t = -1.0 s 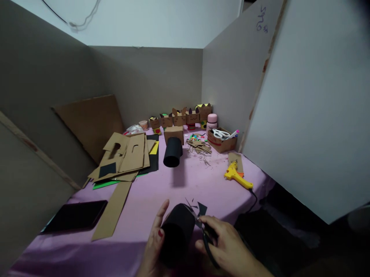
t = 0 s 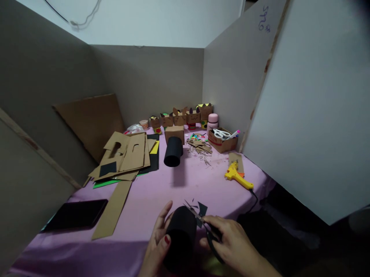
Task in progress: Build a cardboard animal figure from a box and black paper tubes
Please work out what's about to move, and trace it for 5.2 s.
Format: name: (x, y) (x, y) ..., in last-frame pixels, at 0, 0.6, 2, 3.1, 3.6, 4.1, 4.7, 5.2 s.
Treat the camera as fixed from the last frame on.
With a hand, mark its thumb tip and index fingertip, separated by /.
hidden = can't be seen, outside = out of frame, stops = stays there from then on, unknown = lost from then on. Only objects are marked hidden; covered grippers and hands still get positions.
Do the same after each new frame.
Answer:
short black paper cylinder: (181, 235) (183, 237) (162, 202) (162, 209) stops
black-handled scissors: (205, 225) (206, 226) (216, 202) (218, 185) (213, 186) (213, 190) stops
black paper scrap: (202, 210) (202, 210) (202, 210) (202, 210) (203, 216) (114, 198) hidden hidden
left hand: (167, 232)/(169, 203) (169, 235)/(173, 204) (177, 209)/(173, 195) (197, 233)/(199, 224) (196, 225)/(201, 228) (108, 208)/(109, 209) unknown
right hand: (205, 242)/(197, 228) (205, 243)/(198, 228) (224, 213)/(214, 192) (221, 195)/(217, 179) (216, 194)/(213, 180) (216, 195)/(215, 183) stops

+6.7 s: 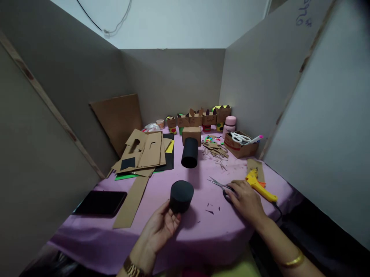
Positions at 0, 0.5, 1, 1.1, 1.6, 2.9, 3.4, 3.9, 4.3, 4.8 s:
short black paper cylinder: (181, 197) (195, 192) (184, 189) (182, 187) (183, 189) (172, 190) stops
black-handled scissors: (225, 189) (221, 184) (221, 184) (221, 184) (221, 184) (222, 183) (217, 185) (198, 157) (200, 160) (200, 160)
animal figure with cardboard box head and black tube body: (191, 145) (191, 145) (191, 145) (191, 145) (191, 147) (261, 150) (258, 156) (255, 162) (221, 166) (213, 167)
left hand: (172, 203)/(175, 200) (182, 195)/(180, 192) (190, 190)/(170, 177) (188, 188)/(168, 175) (185, 190)/(168, 176) (235, 200)/(234, 187) (229, 191)/(231, 189) (213, 163)/(211, 159) (206, 211)/(207, 201) (203, 222)/(205, 211)
right hand: (226, 191)/(225, 189) (190, 202)/(192, 183) (202, 197)/(195, 175) (205, 175)/(204, 160) (192, 135)/(202, 123) (275, 138)/(286, 135) unknown

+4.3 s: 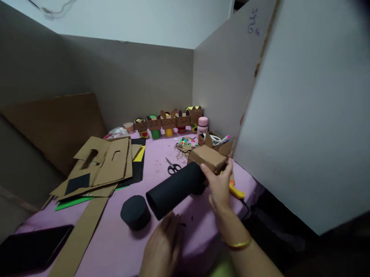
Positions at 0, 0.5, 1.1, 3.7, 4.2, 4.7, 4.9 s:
short black paper cylinder: (136, 213) (136, 213) (135, 218) (153, 262) stops
animal figure with cardboard box head and black tube body: (190, 177) (182, 180) (184, 184) stops
yellow hot glue gun: (236, 192) (236, 192) (225, 184) hidden hidden outside outside
left hand: (177, 231)/(179, 217) (173, 247)/(176, 232) (147, 222)/(112, 206) (153, 275)/(143, 245) (151, 276)/(142, 246) (147, 276)/(141, 248) outside/(142, 249)
right hand: (202, 163)/(227, 155) (196, 173)/(225, 164) (230, 190)/(230, 184) unknown

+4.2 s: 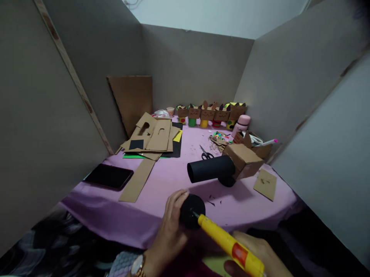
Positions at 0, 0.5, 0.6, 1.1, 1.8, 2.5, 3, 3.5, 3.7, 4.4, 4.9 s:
short black paper cylinder: (192, 211) (191, 210) (192, 211) (190, 209) (192, 211) (193, 214) (192, 211) (189, 210) (188, 208) (177, 199) (178, 196)
yellow hot glue gun: hidden (232, 239) (229, 238) (233, 238) (223, 241) (226, 235) (225, 248) (239, 231) (244, 224) (267, 180) (280, 187)
left hand: (187, 220)/(189, 196) (184, 219)/(189, 196) (185, 221)/(189, 197) (184, 216)/(186, 193) (182, 221)/(189, 197) (185, 222)/(192, 198) (186, 220)/(188, 196) (187, 216)/(184, 194) (187, 214)/(181, 192) (184, 205)/(172, 186) (184, 203)/(172, 184)

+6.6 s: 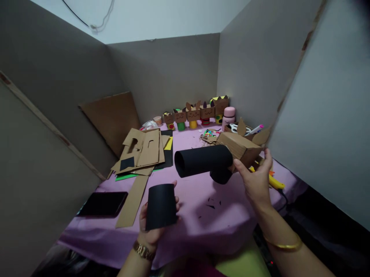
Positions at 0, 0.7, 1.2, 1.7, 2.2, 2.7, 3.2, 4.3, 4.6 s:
short black paper cylinder: (161, 206) (185, 188) (187, 195) (187, 197) (187, 196) stops
animal figure with cardboard box head and black tube body: (221, 156) (220, 157) (209, 166) stops
left hand: (151, 197)/(171, 187) (186, 196)/(176, 170) (188, 201)/(179, 174) (168, 187)/(164, 175) (176, 182)/(168, 170) (175, 182)/(168, 172) (172, 181)/(166, 171) (179, 196)/(183, 195) (180, 196)/(184, 194)
right hand: (234, 160)/(265, 148) (233, 161)/(264, 148) (223, 169)/(253, 152) (221, 170)/(251, 152) (220, 171)/(250, 153) (221, 172)/(250, 154) (219, 173)/(251, 155) (224, 174)/(249, 157) (219, 171)/(247, 152)

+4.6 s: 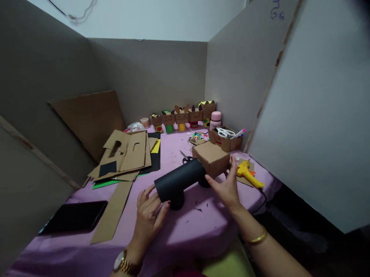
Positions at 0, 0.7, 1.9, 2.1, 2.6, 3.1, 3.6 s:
left hand: (167, 203)/(171, 200) (168, 206)/(171, 194) (173, 197)/(175, 194) (174, 197)/(175, 193) (174, 197)/(174, 191) (174, 197)/(174, 192) (174, 200)/(177, 198)
right hand: (206, 175)/(231, 155) (209, 178)/(233, 159) (227, 176)/(235, 165) (226, 175)/(231, 165) (226, 174)/(227, 165) (227, 174)/(226, 166) (227, 176)/(224, 167)

